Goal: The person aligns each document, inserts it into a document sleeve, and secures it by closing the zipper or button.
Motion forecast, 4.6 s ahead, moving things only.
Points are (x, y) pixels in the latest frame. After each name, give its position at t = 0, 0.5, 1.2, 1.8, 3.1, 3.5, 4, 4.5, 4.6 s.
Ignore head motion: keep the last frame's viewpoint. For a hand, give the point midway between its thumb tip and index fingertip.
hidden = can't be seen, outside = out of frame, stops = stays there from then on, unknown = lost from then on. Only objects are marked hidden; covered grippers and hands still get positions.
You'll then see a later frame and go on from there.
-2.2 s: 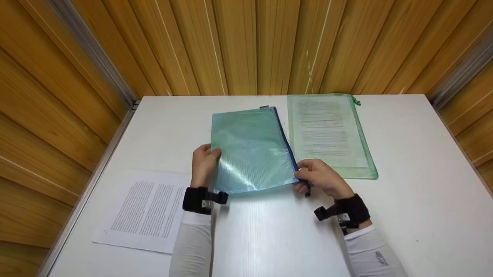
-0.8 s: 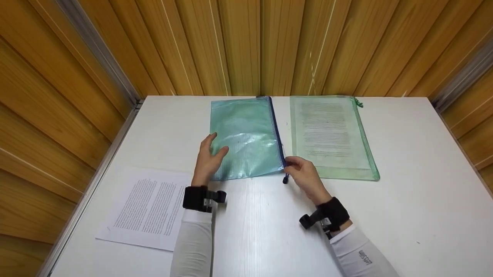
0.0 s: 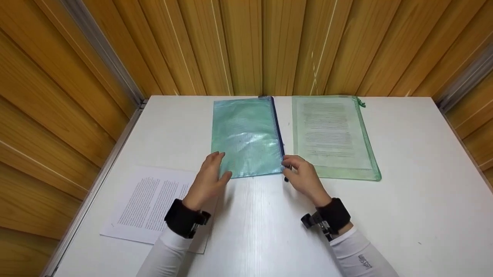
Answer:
white printed document: (163, 206) (163, 206) (167, 211) (185, 222) (216, 223) (222, 223) (226, 221) (235, 202) (237, 198)
left hand: (230, 165) (211, 191) (212, 202) (229, 212) (243, 203) (248, 202) (255, 193) (261, 171) (264, 166)
right hand: (287, 170) (268, 178) (232, 216) (246, 218) (270, 191) (273, 189) (275, 191) (287, 180) (290, 177)

